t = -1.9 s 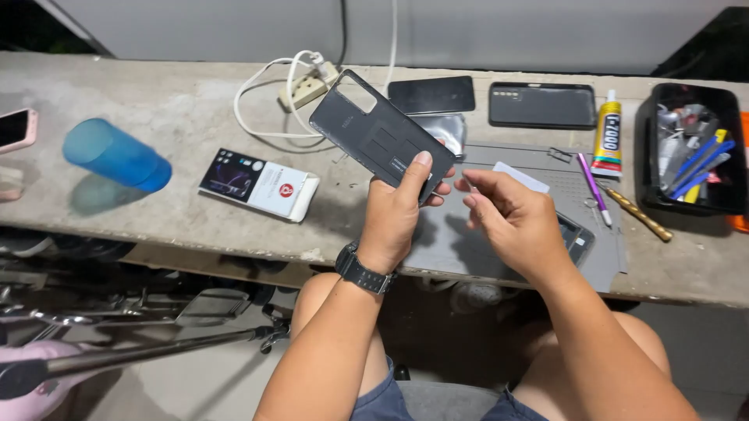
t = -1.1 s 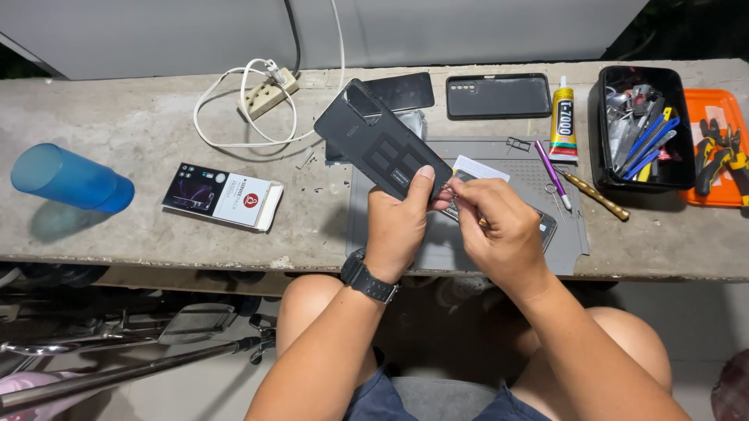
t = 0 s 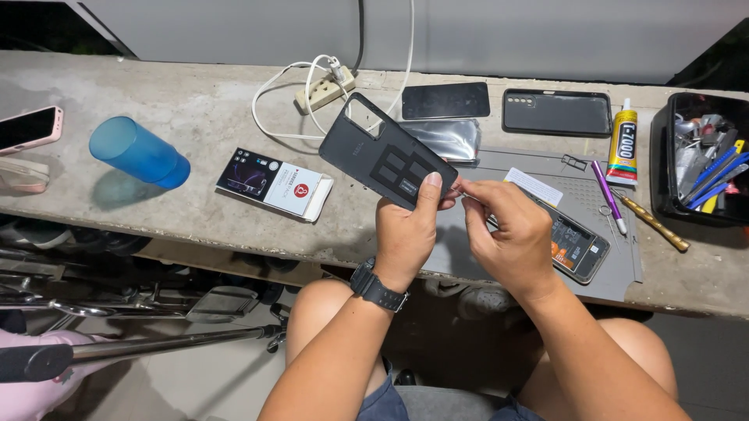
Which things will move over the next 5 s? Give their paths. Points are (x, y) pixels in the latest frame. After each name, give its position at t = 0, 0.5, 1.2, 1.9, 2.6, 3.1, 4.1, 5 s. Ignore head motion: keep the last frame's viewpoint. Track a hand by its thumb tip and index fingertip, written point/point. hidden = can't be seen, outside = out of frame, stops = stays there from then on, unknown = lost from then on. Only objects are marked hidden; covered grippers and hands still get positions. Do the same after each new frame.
black phone back cover: (387, 152) (401, 151) (421, 150) (425, 159) stops
small metal screwdriver: (474, 200) (484, 200) (503, 200) (515, 212) (520, 213) (522, 205) stops
left hand: (438, 171)/(453, 176) (450, 172)/(466, 178) (470, 170)/(485, 174) (477, 172)/(490, 167) (479, 172)/(489, 165) (482, 165)/(497, 161) (477, 166)/(490, 161) (479, 170)/(490, 164)
right hand: (469, 193)/(456, 188) (481, 190)/(470, 189) (500, 194)/(488, 197) (506, 194)/(498, 192) (507, 191)/(499, 189) (511, 188)/(508, 183) (506, 188)/(501, 183) (507, 187)/(502, 184)

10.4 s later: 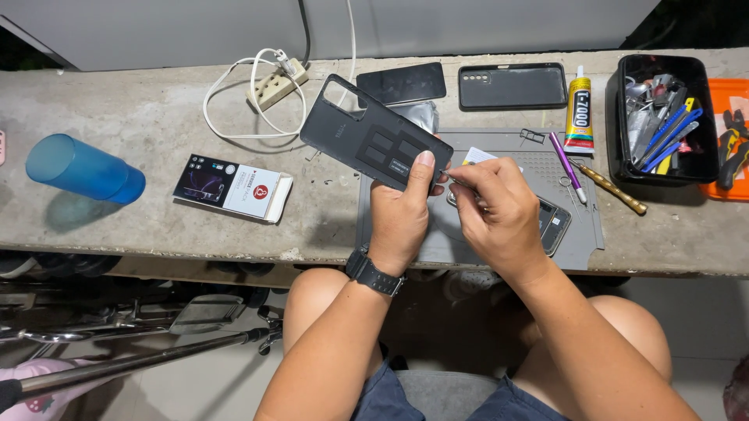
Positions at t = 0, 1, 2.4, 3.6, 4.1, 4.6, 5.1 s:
left hand: (429, 151)/(441, 156) (430, 152)/(442, 158) (427, 150)/(431, 163) (425, 146)/(431, 159) (426, 149)/(431, 161) (426, 148)/(429, 157) (422, 153)/(424, 164)

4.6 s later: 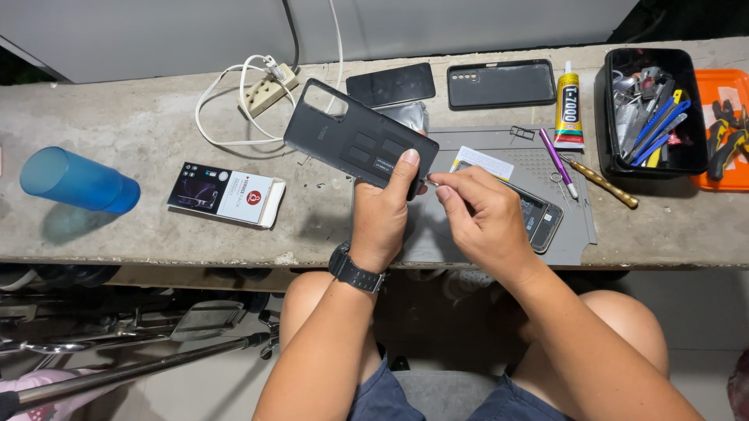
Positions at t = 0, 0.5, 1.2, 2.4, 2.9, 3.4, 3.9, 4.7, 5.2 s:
black phone back cover: (362, 138) (364, 144) (364, 144) (369, 144) (360, 139) (311, 142) (253, 164) (247, 170) (278, 148)
small metal screwdriver: (454, 194) (460, 187) (462, 189) (464, 191) (470, 189) (438, 201) (384, 202) (372, 196) (403, 208)
left hand: (415, 148)/(419, 158) (411, 154)/(414, 164) (405, 171)/(409, 181) (425, 165)/(434, 172) (415, 162)/(423, 163) (368, 156)/(376, 154) (309, 172)/(318, 168) (303, 178)/(313, 174) (334, 160)/(344, 154)
right hand: (446, 184)/(429, 179) (457, 178)/(440, 170) (455, 177)/(442, 171) (446, 185)/(435, 180) (456, 183)/(448, 174) (426, 197)/(416, 197) (370, 198)/(357, 199) (357, 204)/(348, 191) (395, 216)/(389, 210)

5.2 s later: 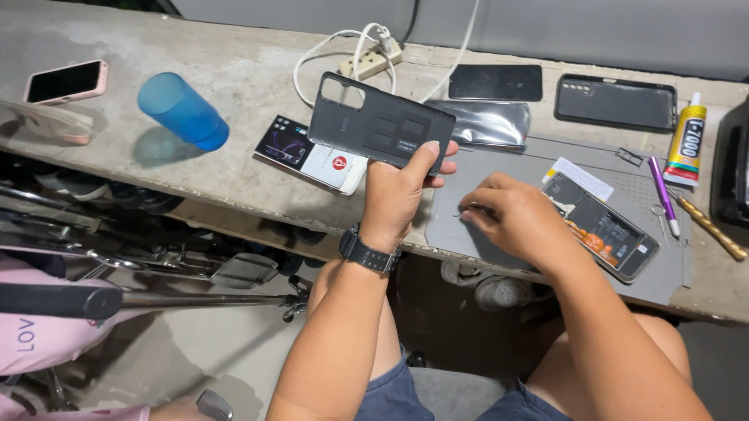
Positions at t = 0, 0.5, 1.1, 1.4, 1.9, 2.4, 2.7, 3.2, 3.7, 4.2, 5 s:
black phone back cover: (382, 123) (371, 126) (349, 134) (349, 134) (346, 132) (345, 133) (348, 133) (417, 132) (506, 140) (493, 134) (394, 133)
small metal screwdriver: (481, 209) hidden hidden hidden hidden hidden hidden (531, 172) (595, 219) (598, 214) hidden
left hand: (435, 147)/(444, 143) (423, 150)/(432, 146) (403, 154)/(411, 150) (403, 153)/(411, 150) (399, 152)/(406, 148) (400, 151)/(407, 147) (402, 152)/(408, 150) (462, 143)/(471, 151) (553, 175)/(555, 185) (542, 166)/(546, 177) (441, 148)/(451, 151)
right hand: (470, 215)/(466, 208) (467, 174)/(474, 192) (455, 174)/(454, 171) (449, 159)/(455, 166) (465, 178)/(446, 165) (452, 182)/(425, 165) (455, 180)/(422, 159) (524, 172)/(508, 151) (580, 205)/(575, 194) (589, 207)/(580, 193) (488, 194)/(477, 189)

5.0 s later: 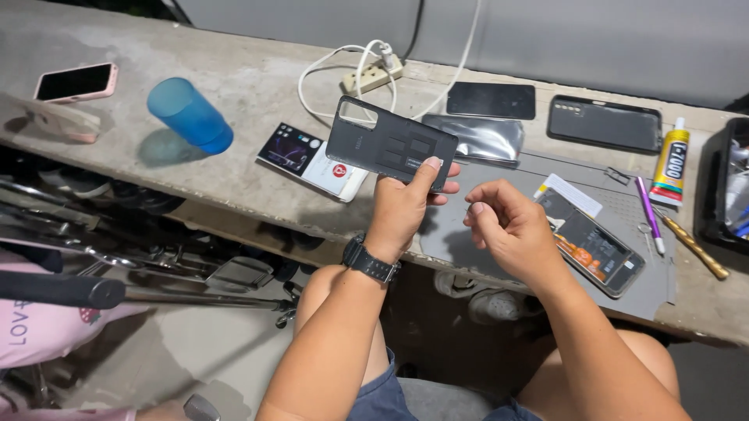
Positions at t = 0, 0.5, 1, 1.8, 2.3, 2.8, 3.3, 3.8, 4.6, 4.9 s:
black phone back cover: (392, 144) (349, 148) (347, 148) (398, 148) (474, 144) (507, 156) (482, 153) (459, 156) (456, 157) (455, 145)
left hand: (436, 160)/(446, 163) (394, 162)/(408, 168) (392, 162)/(405, 166) (444, 165)/(453, 173) (527, 177)/(527, 183) (542, 205)/(540, 215) (527, 190)/(526, 197) (499, 189)/(500, 198) (489, 192)/(492, 205) (501, 172)/(502, 180)
right hand: (481, 206)/(470, 202) (456, 200)/(448, 201) (443, 205)/(445, 201) (482, 192)/(474, 180) (537, 205)/(530, 194) (559, 218)/(552, 211) (548, 211)/(539, 201) (521, 204)/(509, 197) (512, 214)/(501, 209) (516, 213)/(513, 193)

